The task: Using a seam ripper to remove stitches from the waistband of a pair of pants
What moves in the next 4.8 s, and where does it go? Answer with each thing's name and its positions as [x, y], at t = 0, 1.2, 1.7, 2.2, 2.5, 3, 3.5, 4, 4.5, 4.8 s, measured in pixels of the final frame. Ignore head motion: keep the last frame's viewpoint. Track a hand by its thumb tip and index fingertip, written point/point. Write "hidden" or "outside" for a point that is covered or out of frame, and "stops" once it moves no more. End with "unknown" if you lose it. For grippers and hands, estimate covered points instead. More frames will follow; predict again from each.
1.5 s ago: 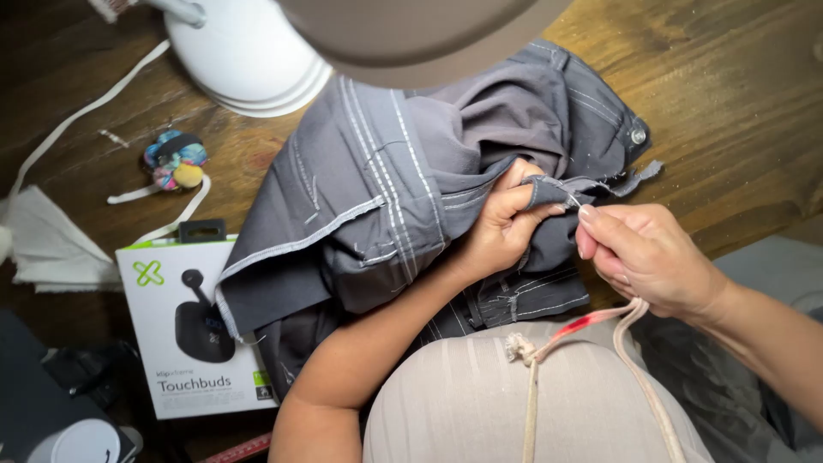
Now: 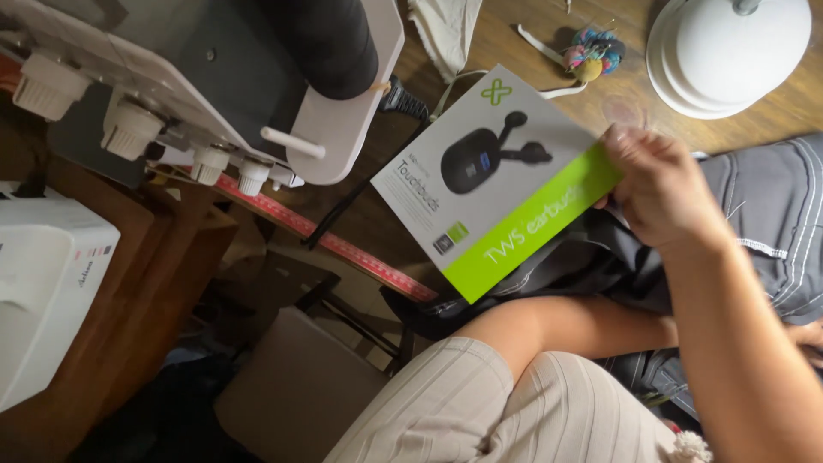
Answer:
gray pants with white stitching: hidden [705, 236] [715, 231] [703, 219] [699, 216] outside stops
white and green earbuds box: [492, 180] [526, 130] [522, 132] [549, 156] stops
yellow seam ripper: hidden hidden hidden [669, 221] [817, 309] outside outside outside outside outside
clear plastic seam ripper cap: hidden hidden hidden [722, 227] outside outside outside outside outside outside
right hand: [606, 138]/[601, 175] [519, 137]/[501, 121] [547, 84]/[539, 77] [697, 232]/[718, 230] outside outside outside outside outside outside

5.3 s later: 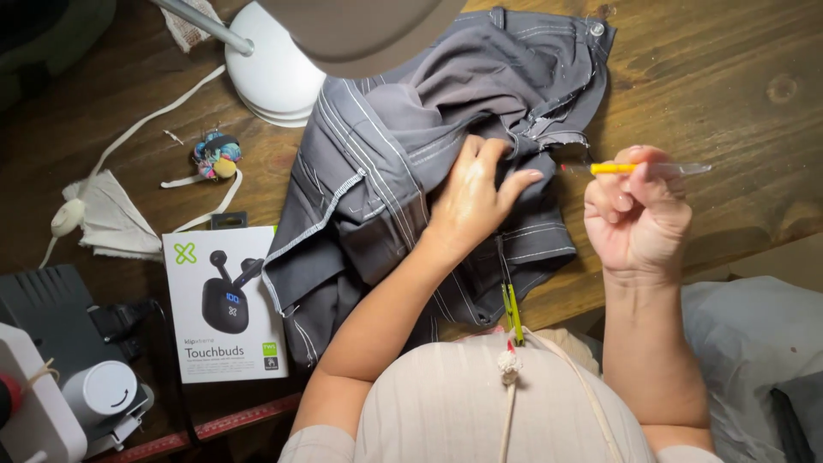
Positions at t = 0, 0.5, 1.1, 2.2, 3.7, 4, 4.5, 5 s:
gray pants with white stitching: [431, 174] [416, 170] [395, 169] [411, 165] [402, 164] stops
yellow seam ripper: [610, 168] [569, 74] [532, 8] [572, 151] [571, 130] [567, 132] stops
clear plastic seam ripper cap: [682, 170] [624, 75] outside [639, 143] [630, 119] [623, 131] stops
left hand: [536, 176]/[508, 151] [522, 147]/[513, 151] [508, 139]/[493, 150] [521, 154]/[521, 146] [503, 130]/[514, 132] stops
right hand: [641, 174]/[639, 161] [611, 64]/[584, 58] outside [566, 149]/[588, 136] [561, 128]/[578, 121] [554, 131]/[574, 125] stops

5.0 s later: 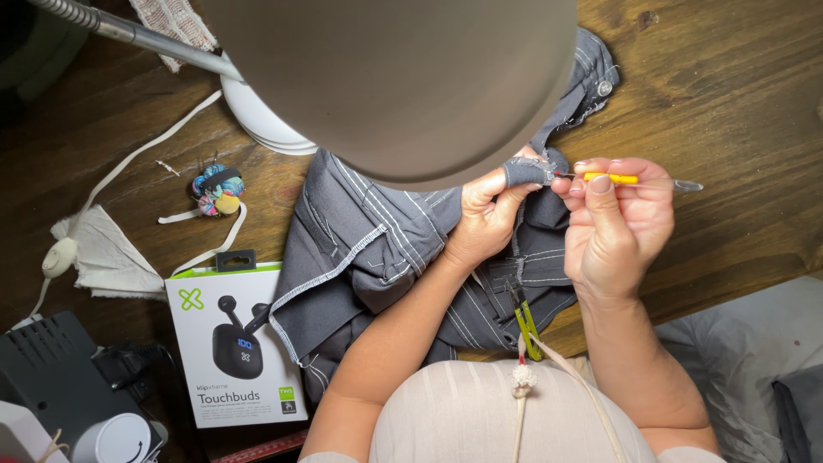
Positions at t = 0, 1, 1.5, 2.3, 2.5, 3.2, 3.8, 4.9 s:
yellow seam ripper: [607, 177] [596, 192] [600, 190] [599, 191] [598, 190] [570, 198] [573, 198] [578, 151]
clear plastic seam ripper cap: [675, 185] [654, 213] [657, 211] [658, 212] [658, 211] [625, 245] [626, 234] [599, 93]
left hand: [538, 179]/[552, 179] [532, 181]/[540, 170] [534, 186]/[542, 174] [534, 184]/[542, 177] [534, 186]/[541, 177] [531, 185]/[538, 178] [529, 188]/[537, 184] [533, 207]/[553, 188]
right hand: [593, 176]/[617, 170] [597, 189]/[608, 184] [593, 190]/[612, 187] [592, 189]/[612, 188] [591, 188]/[611, 186] [563, 205]/[589, 212] [557, 202]/[587, 201] [582, 158]/[566, 162]

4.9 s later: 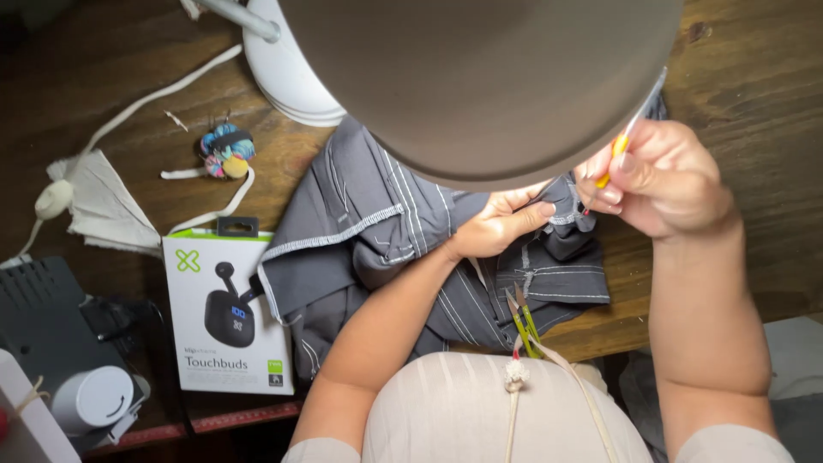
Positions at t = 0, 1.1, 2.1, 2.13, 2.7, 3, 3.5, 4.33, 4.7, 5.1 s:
gray pants with white stitching: [444, 225] [460, 231] [461, 229] [461, 229] [462, 229] [462, 229] [463, 231] [461, 221] [459, 222] [455, 226]
yellow seam ripper: [613, 159] [593, 169] [604, 171] [607, 167] [600, 168] [597, 170] [583, 188] [628, 228] [635, 224] [597, 196]
clear plastic seam ripper cap: [648, 100] [612, 117] [634, 117] [641, 111] [629, 113] [624, 115] [602, 137] [612, 202] [616, 233] [629, 196]
left hand: [550, 211]/[573, 194] [558, 216]/[593, 212] [558, 212]/[569, 222] [557, 211]/[574, 221] [559, 212]/[575, 221] [558, 213]/[585, 217] [557, 211]/[571, 219] [578, 227]/[559, 218] [570, 229]/[573, 224] [554, 223]/[568, 218]
right hand: [616, 167]/[598, 169] [579, 171]/[586, 166] [592, 169]/[596, 162] [592, 168]/[596, 160] [582, 169]/[593, 165] [580, 172]/[593, 166] [570, 192]/[575, 190] [585, 220]/[584, 204] [611, 205]/[591, 204] [562, 199]/[567, 188]

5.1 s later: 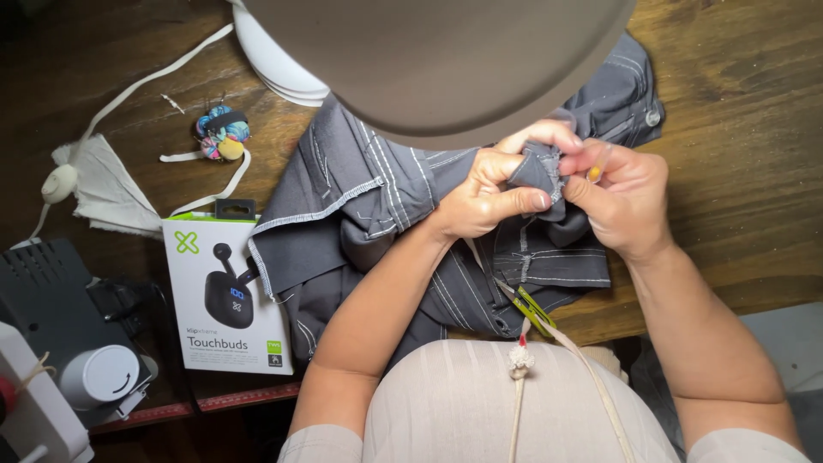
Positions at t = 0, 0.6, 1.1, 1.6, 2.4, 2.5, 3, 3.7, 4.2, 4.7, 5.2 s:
gray pants with white stitching: [447, 206] [447, 208] [452, 204] [453, 204] [452, 204] [452, 204] [455, 207] [470, 210] [465, 206] [461, 201] [460, 202]
yellow seam ripper: [595, 174] [609, 193] [582, 156] [582, 152] [573, 157] [576, 155] [571, 156] [563, 165] [680, 200] [594, 234] [594, 228]
clear plastic seam ripper cap: [624, 170] [647, 105] [603, 78] [602, 77] [584, 87] [590, 83] [578, 87] [554, 114] [723, 114] hidden hidden
left hand: [545, 200]/[561, 195] [560, 212]/[562, 218] [557, 205]/[565, 213] [559, 209]/[566, 214] [556, 212]/[568, 214] [554, 211]/[568, 215] [557, 214]/[570, 219] [564, 215]/[576, 224] [561, 196]/[572, 208] [568, 188]/[579, 191] [572, 187]/[582, 185]
right hand: [559, 177]/[565, 166] [611, 153]/[591, 147] [579, 116]/[571, 127] [579, 111]/[564, 121] [571, 117]/[554, 128] [573, 116]/[558, 127] [566, 119]/[553, 134] [551, 134]/[544, 160] [697, 155]/[670, 177] [584, 244]/[603, 227] [592, 235]/[599, 225]

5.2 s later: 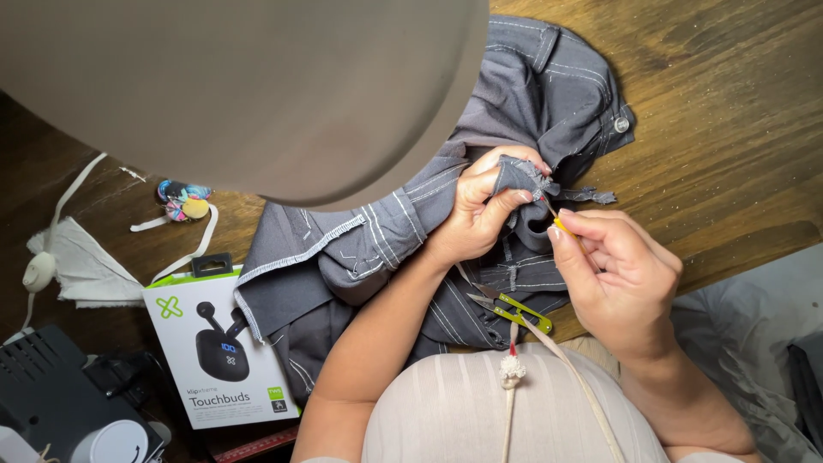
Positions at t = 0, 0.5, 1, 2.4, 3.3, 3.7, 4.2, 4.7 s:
yellow seam ripper: [559, 224] [549, 217] [552, 210] [556, 221] [559, 211] [560, 209] [559, 201] [582, 172]
right hand: [559, 231]/[564, 219] [548, 224]/[555, 219] [547, 210]/[554, 209] [555, 196]/[561, 200] [562, 216]/[572, 213] [563, 212]/[573, 212] [570, 193]/[572, 198] [550, 191]/[546, 149]

